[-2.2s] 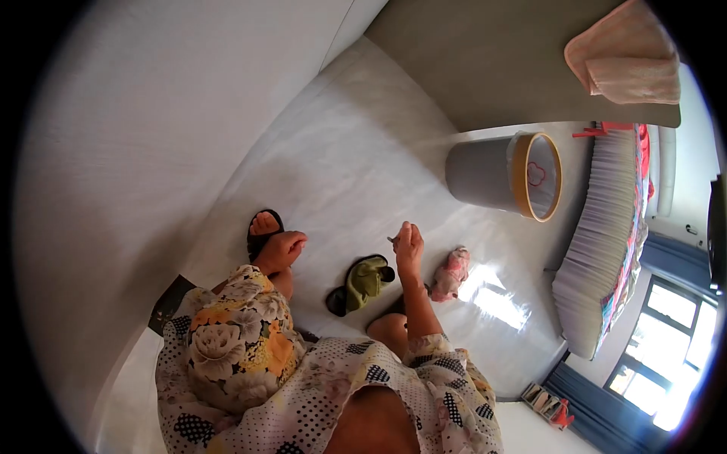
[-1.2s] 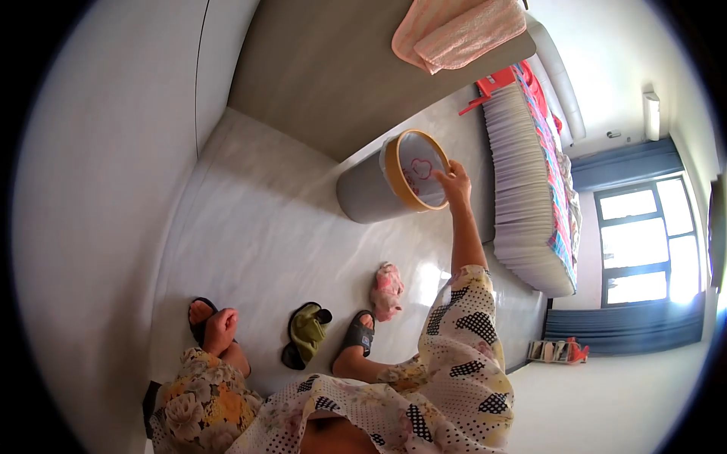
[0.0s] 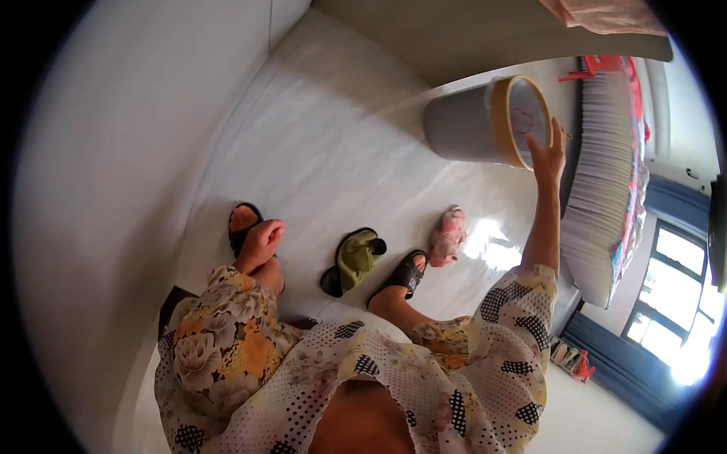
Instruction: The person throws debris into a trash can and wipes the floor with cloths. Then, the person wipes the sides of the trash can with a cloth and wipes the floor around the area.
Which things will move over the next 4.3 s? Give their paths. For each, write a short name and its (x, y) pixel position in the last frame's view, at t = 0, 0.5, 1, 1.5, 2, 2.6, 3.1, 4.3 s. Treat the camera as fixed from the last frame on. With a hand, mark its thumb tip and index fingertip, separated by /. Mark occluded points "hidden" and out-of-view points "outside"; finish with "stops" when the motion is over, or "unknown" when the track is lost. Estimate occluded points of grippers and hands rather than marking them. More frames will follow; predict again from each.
green cloth with black trim: (354, 260) (350, 257) (406, 209) (311, 238) (341, 60) (320, 256) (323, 268) (316, 282)
left hand: (281, 231)/(281, 227) (280, 231)/(282, 225) (281, 230)/(282, 227) (280, 232)/(283, 227) (234, 243)/(237, 238) (252, 238)/(255, 235) (218, 256)/(220, 251) (227, 222)/(230, 213)
right hand: (530, 135)/(548, 118) (349, 276)/(351, 263) (413, 210)/(415, 199) (316, 238)/(307, 224) (325, 71)/(327, 59) (315, 278)/(303, 264) (305, 287)/(305, 269) (406, 228)/(416, 222)

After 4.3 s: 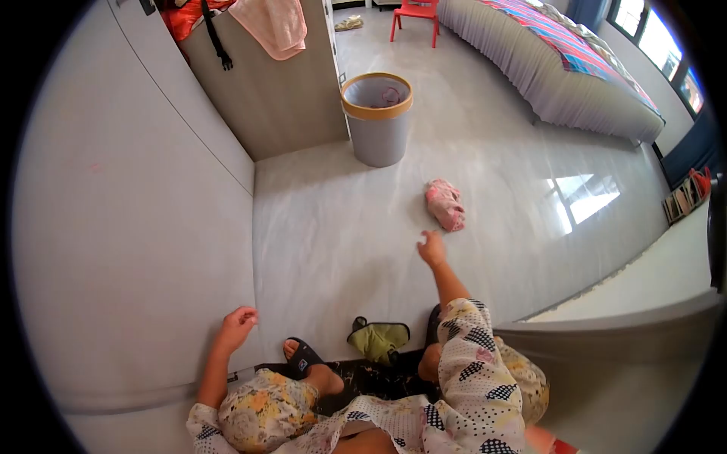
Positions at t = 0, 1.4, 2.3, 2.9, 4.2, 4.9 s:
gray trash can with yellow rim: (377, 118) (365, 115) (425, 203) (428, 214) (432, 221) (443, 210)
pink patterned cloth: (444, 204) (444, 204) (380, 291) (385, 280) (381, 261) (396, 267)
left hand: (255, 320)/(256, 314) (298, 356)/(300, 354) (349, 301)/(352, 296) (372, 273)/(368, 269) (378, 259)/(366, 248) (406, 269)/(402, 256)
right hand: (417, 246)/(422, 235) (381, 122)/(380, 109) (420, 231)/(430, 228) (440, 219)/(451, 222) (457, 217)/(465, 226) (449, 220)/(461, 224)

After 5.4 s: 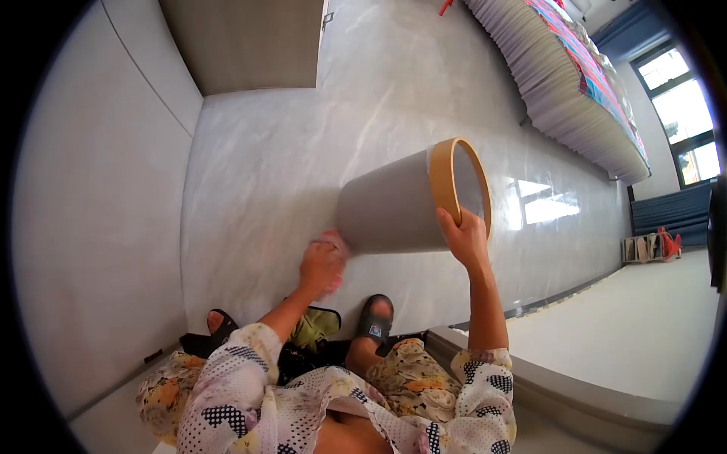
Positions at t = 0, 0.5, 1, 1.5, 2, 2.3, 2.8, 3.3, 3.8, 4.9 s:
gray trash can with yellow rim: (415, 201) (421, 199) (422, 202) (418, 207) (429, 210) (420, 209) (416, 210) (422, 198) (392, 198) (377, 218)
pink patterned cloth: (332, 252) (342, 239) (368, 217) (350, 228) (394, 217) (354, 216) (330, 213) (367, 214) (343, 244) (330, 240)
left hand: (343, 262)/(345, 248) (349, 252)/(352, 238) (358, 226)/(347, 204) (345, 227)/(338, 211) (393, 241)/(396, 222) (359, 223)/(359, 206) (337, 209)/(333, 194) (367, 224)/(363, 204) (333, 235)/(330, 221) (323, 244)/(316, 230)
right hand: (440, 209)/(446, 218) (440, 224)/(448, 229) (426, 235)/(436, 241) (480, 193)/(476, 209) (481, 203)/(477, 216) (476, 203)/(475, 218) (462, 209)/(466, 222) (430, 229)/(441, 233) (387, 259)/(403, 255) (386, 274)/(389, 269)

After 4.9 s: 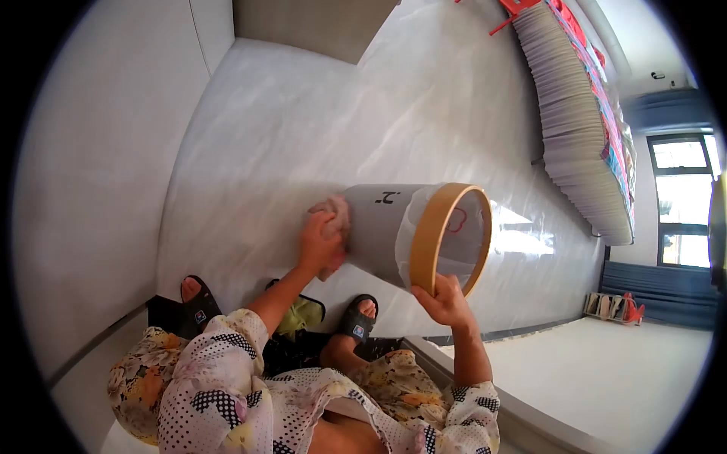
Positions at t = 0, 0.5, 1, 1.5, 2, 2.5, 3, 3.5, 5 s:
gray trash can with yellow rim: (415, 234) (404, 240) (391, 241) (403, 244) (414, 252) (402, 259) (397, 250) (407, 260) (394, 265)
pink patterned cloth: (333, 229) (315, 222) (322, 243) (330, 236) (334, 242) (324, 246) (333, 240) (353, 226) (326, 223)
left hand: (337, 238)/(333, 221) (320, 220)/(322, 206) (330, 239)/(333, 221) (337, 244)/(338, 231) (342, 251)/(345, 239) (330, 257)/(329, 242) (336, 252)/(337, 236) (349, 240)/(353, 227) (326, 248)/(327, 239)
right hand: (411, 291)/(414, 287) (390, 307)/(388, 294) (349, 268)/(355, 243) (411, 291)/(408, 277) (408, 305)/(403, 288) (369, 263)/(377, 238) (384, 291)/(381, 272) (384, 318)/(375, 297) (369, 329)/(361, 290)

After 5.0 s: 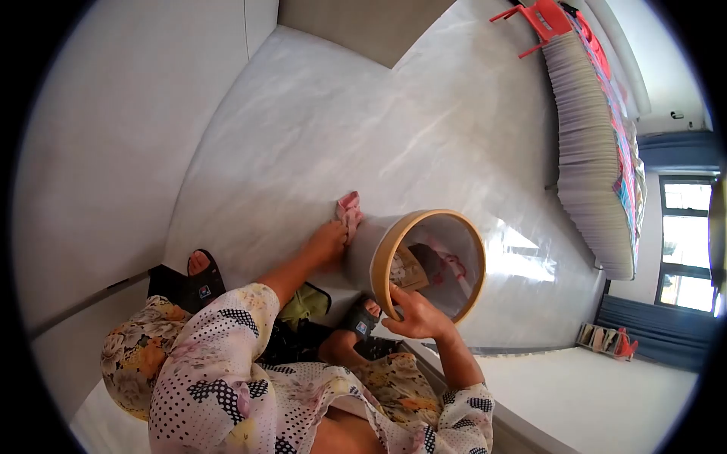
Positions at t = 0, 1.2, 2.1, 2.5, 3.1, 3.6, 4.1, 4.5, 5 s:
gray trash can with yellow rim: (416, 263) (432, 273) (426, 272) (415, 270) (418, 274) (424, 261) (494, 190) (493, 172) (494, 171)
pink patterned cloth: (346, 218) (393, 228) (355, 245) (390, 224) (354, 226) (342, 240) (292, 200) (294, 198) (359, 199)
left hand: (343, 243)/(345, 234) (387, 242)/(400, 224) (356, 250)/(362, 239) (374, 236)/(390, 220) (349, 238)/(357, 226) (341, 248)/(346, 240) (277, 199)/(280, 181) (277, 199)/(280, 181) (355, 178)/(356, 165)
right hand: (383, 323)/(380, 284) (412, 322)/(412, 305) (383, 260)/(394, 249) (423, 313)/(422, 308) (455, 316)/(456, 312) (475, 285)/(470, 270) (515, 199)/(517, 191) (500, 164)/(509, 154) (369, 186)/(360, 176)

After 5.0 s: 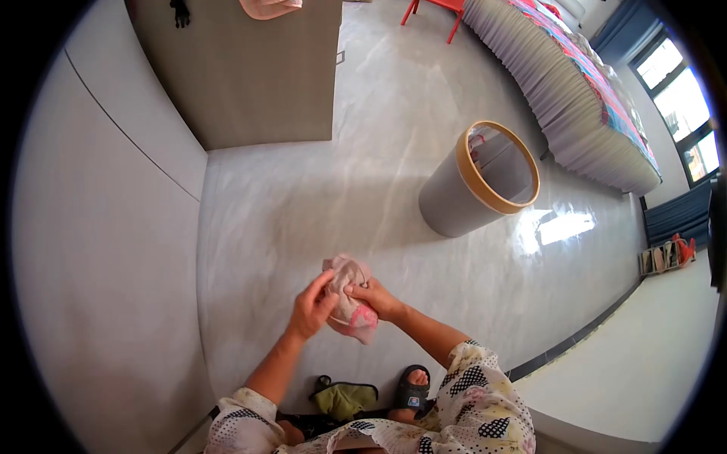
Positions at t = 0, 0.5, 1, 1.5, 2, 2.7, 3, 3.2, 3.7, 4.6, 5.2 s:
pink patterned cloth: (349, 299) (399, 173) (347, 184) (350, 135) (334, 173) (333, 163) (346, 212) (339, 179) (339, 179) (339, 195) (330, 161)
small whitish scrap of debris: hidden hidden hidden hidden hidden hidden hidden (334, 137) (335, 155) hidden hidden
left hand: (328, 290)/(326, 274) (277, 268)/(264, 251) stops
right hand: (345, 291)/(338, 278) (395, 167)/(405, 152) (354, 198)/(347, 181) (340, 138)/(334, 123) (335, 181)/(328, 169) (327, 162)/(328, 153) (341, 198)/(339, 190) (324, 159)/(329, 145) (328, 158)/(329, 149) (353, 202)/(347, 183) (320, 176)/(318, 165)

